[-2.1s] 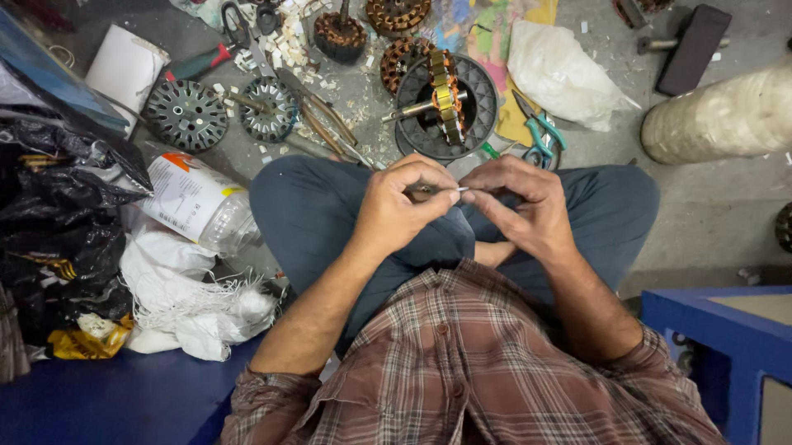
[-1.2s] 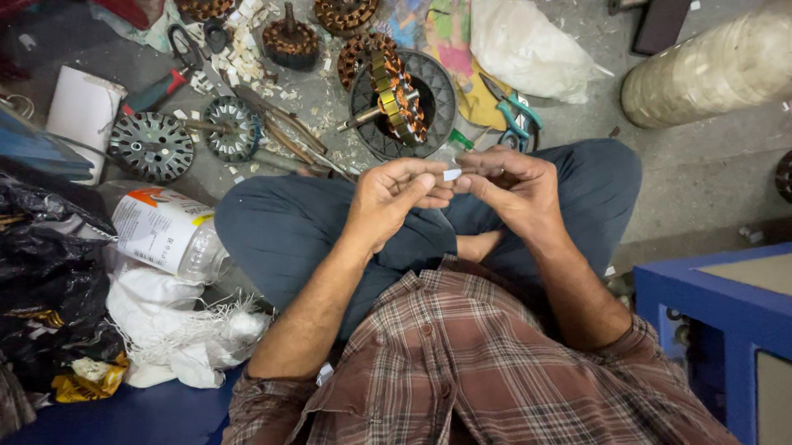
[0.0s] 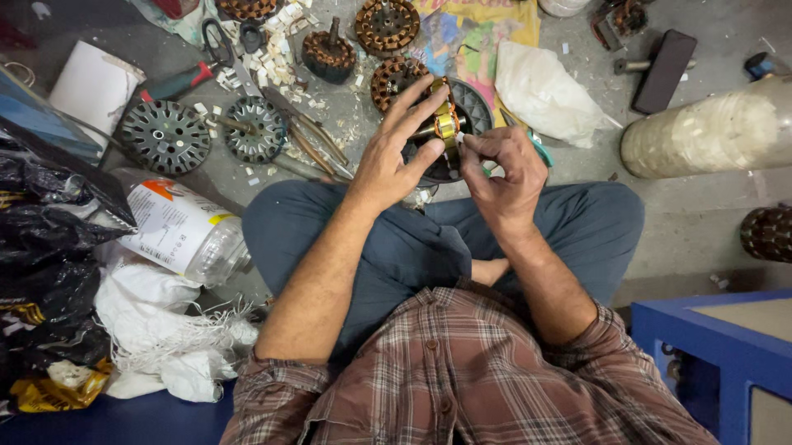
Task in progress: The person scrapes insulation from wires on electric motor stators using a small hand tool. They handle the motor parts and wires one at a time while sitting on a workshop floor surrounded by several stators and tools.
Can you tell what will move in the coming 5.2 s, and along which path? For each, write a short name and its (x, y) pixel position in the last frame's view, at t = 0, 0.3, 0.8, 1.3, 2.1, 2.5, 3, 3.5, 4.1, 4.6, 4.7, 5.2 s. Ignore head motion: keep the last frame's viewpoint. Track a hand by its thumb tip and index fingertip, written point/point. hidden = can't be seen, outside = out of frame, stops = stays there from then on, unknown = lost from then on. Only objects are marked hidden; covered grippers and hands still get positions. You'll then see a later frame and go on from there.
green-handled screwdriver: (484, 173) (484, 173) (484, 173) (484, 173) (484, 173) (484, 173) (484, 173) (484, 173) (487, 162) (489, 153) (492, 145) (503, 137)
left hand: (443, 145)/(444, 90) (441, 149)/(445, 93) (445, 148)/(446, 93) (448, 148)/(447, 95) (437, 147)/(430, 124) (437, 151)/(429, 139) (432, 147)/(432, 136) (426, 138)/(429, 128) (431, 153)/(412, 77) (460, 180)/(434, 65) (458, 184)/(440, 75) (469, 182)/(456, 71)
right hand: (466, 145)/(476, 144) (465, 152)/(472, 146) (467, 144)/(475, 140) (468, 148)/(472, 135) (468, 138)/(470, 130) (463, 142)/(465, 139) (457, 144)/(467, 136) (456, 137)/(467, 128) (489, 177)/(494, 165) (484, 167)/(495, 157) (485, 164)/(497, 155) (493, 155)/(508, 145)

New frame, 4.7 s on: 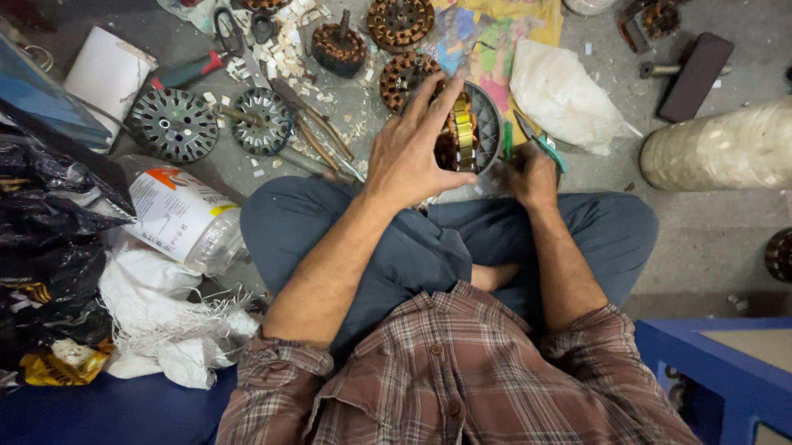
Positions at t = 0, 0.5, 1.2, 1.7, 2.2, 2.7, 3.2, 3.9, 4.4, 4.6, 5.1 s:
copper-wound stator with yellow rim: (463, 129) (472, 129) (451, 129) (450, 127) (445, 128) (445, 128) (446, 119) (443, 126) stops
green-handled screwdriver: (507, 146) (519, 139) (533, 161) (506, 167) (525, 162) (515, 166) (460, 150) (504, 116) (503, 139) (501, 118) (503, 136)
left hand: (468, 188)/(454, 74) (479, 186)/(470, 71) (447, 160)/(448, 87) (443, 157)/(447, 89) (438, 157)/(440, 90) (441, 161)/(439, 86) (460, 167)/(443, 88) (455, 166)/(432, 138) (452, 166)/(427, 148) stops
right hand: (500, 166)/(513, 156) (508, 157)/(524, 147) (497, 159)/(531, 146) (477, 156)/(490, 150) (483, 156)/(517, 148) (473, 156)/(501, 151) (444, 150)/(450, 134) (468, 123)/(486, 104) (465, 135)/(481, 128) (465, 125)/(487, 103) (468, 136)/(485, 125)

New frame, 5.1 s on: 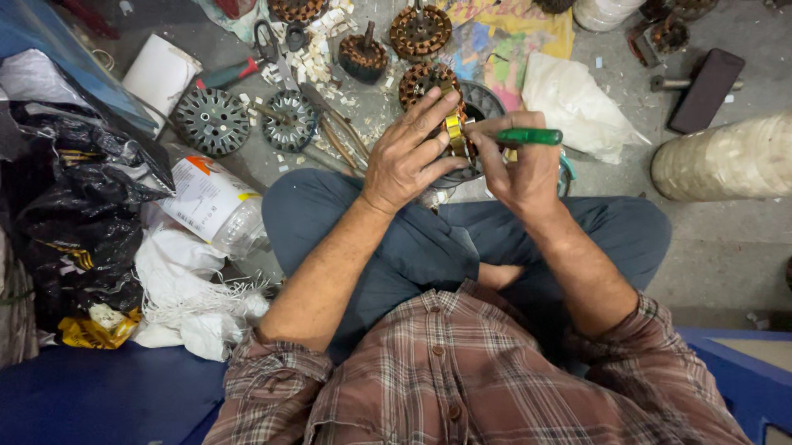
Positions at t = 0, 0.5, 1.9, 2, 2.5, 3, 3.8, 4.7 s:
copper-wound stator with yellow rim: (454, 129) (457, 129) (461, 127) (461, 127) (461, 127) (461, 127) (461, 127) (485, 120)
green-handled screwdriver: (511, 135) (517, 124) (516, 182) stops
small white insulation piece: hidden hidden hidden hidden hidden hidden (488, 231) (507, 130)
left hand: (463, 166)/(441, 141) (465, 167)/(443, 142) (398, 94)/(397, 100) (398, 93)/(397, 99) (400, 90)/(400, 95) (401, 94)/(398, 93) (480, 237)/(478, 231) (481, 137)/(492, 86)
right hand: (478, 133)/(493, 121) (482, 130)/(499, 118) (570, 88)/(569, 86) (571, 86)/(570, 83) (570, 85)/(570, 75) (582, 74)/(582, 70) (496, 237)/(499, 228) (511, 140)/(518, 127)

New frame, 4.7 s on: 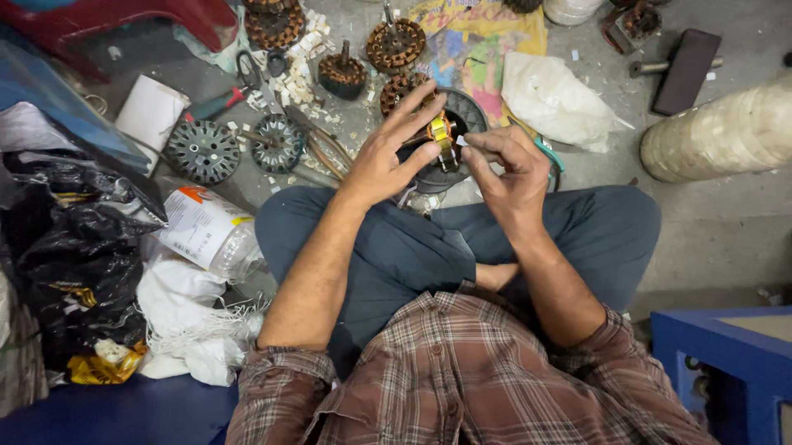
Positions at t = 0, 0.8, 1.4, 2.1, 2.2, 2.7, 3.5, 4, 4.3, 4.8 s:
copper-wound stator with yellow rim: (441, 132) (443, 129) (440, 129) (428, 135) (425, 135) (420, 138) stops
small white insulation piece: (462, 141) (454, 136) (449, 135) (437, 143) (436, 144) (428, 152) stops
left hand: (438, 150)/(442, 100) (439, 145)/(447, 96) (436, 140)/(446, 100) (425, 146)/(435, 107) (420, 147)/(425, 107) (413, 162)/(409, 150) stops
right hand: (467, 150)/(471, 137) (460, 143)/(467, 138) (462, 145)/(459, 132) (445, 149)/(447, 140) (444, 148)/(443, 138) (437, 158)/(440, 149) stops

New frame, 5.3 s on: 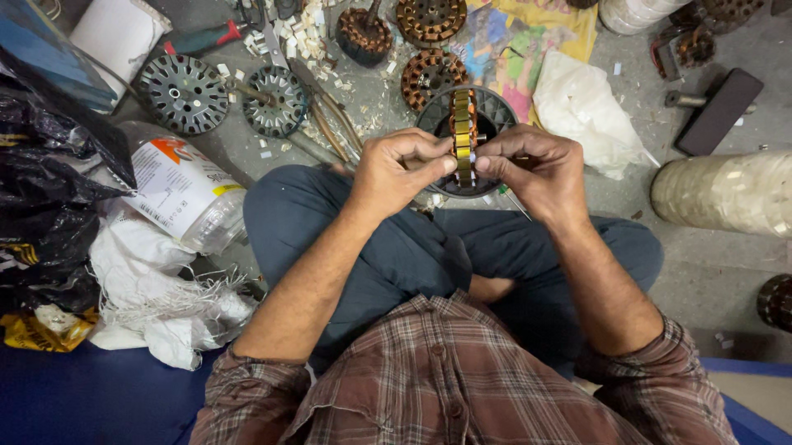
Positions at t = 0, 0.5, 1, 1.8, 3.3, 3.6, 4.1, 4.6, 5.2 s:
copper-wound stator with yellow rim: (464, 136) (462, 133) (477, 134) (472, 126) (435, 112) (434, 111) (435, 111) (429, 121) (432, 128)
green-handled screwdriver: (509, 195) (509, 195) (516, 188) (624, 148) (565, 166) (561, 167) (550, 163) (489, 142) (450, 132)
left hand: (449, 163)/(446, 153) (448, 164)/(464, 137) (459, 161)/(482, 132) (453, 155)/(481, 120) (439, 138)/(418, 99) (439, 135)/(421, 98) (438, 134)/(422, 94) (415, 143)/(415, 119) (421, 145)/(424, 129)
right hand: (478, 161)/(482, 156) (522, 173)/(525, 168) (511, 186)/(507, 179) (503, 134)/(536, 116) (463, 129)/(500, 111) (461, 130)/(500, 111) (461, 125)/(496, 104) (446, 132)/(445, 123) (450, 139)/(451, 132)

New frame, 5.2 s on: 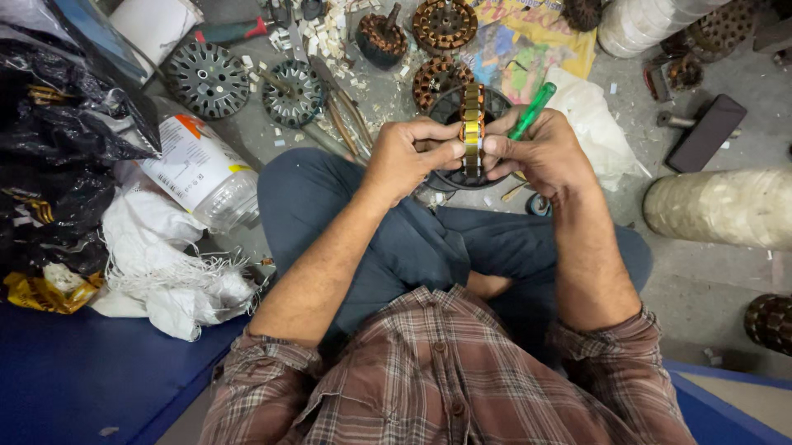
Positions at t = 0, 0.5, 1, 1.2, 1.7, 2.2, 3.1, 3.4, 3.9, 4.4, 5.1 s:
copper-wound stator with yellow rim: (471, 130) (471, 132) (469, 129) (468, 123) (477, 125) (478, 132) (474, 144) (478, 152) (466, 135) (474, 143) (497, 141)
green-handled screwdriver: (525, 120) (523, 122) (521, 117) (520, 114) (557, 164) (554, 174) (544, 155) (517, 142) (523, 112) (536, 132) (589, 165)
left hand: (459, 146)/(462, 132) (458, 150)/(461, 137) (455, 144)/(460, 132) (452, 136)/(457, 124) (450, 126)/(453, 90) (478, 185)/(492, 61) (477, 199)/(488, 91) (480, 201)/(490, 102) (475, 184)/(471, 82) (479, 190)/(484, 92) (496, 168)/(515, 93)
right hand: (488, 142)/(488, 136) (484, 145)/(492, 141) (480, 142)/(489, 141) (479, 136)/(489, 137) (529, 171)/(540, 149) (532, 182)/(541, 172) (525, 153)/(539, 144) (498, 149)/(521, 142) (506, 123)/(524, 119) (519, 135)/(519, 125) (560, 166)/(583, 147)

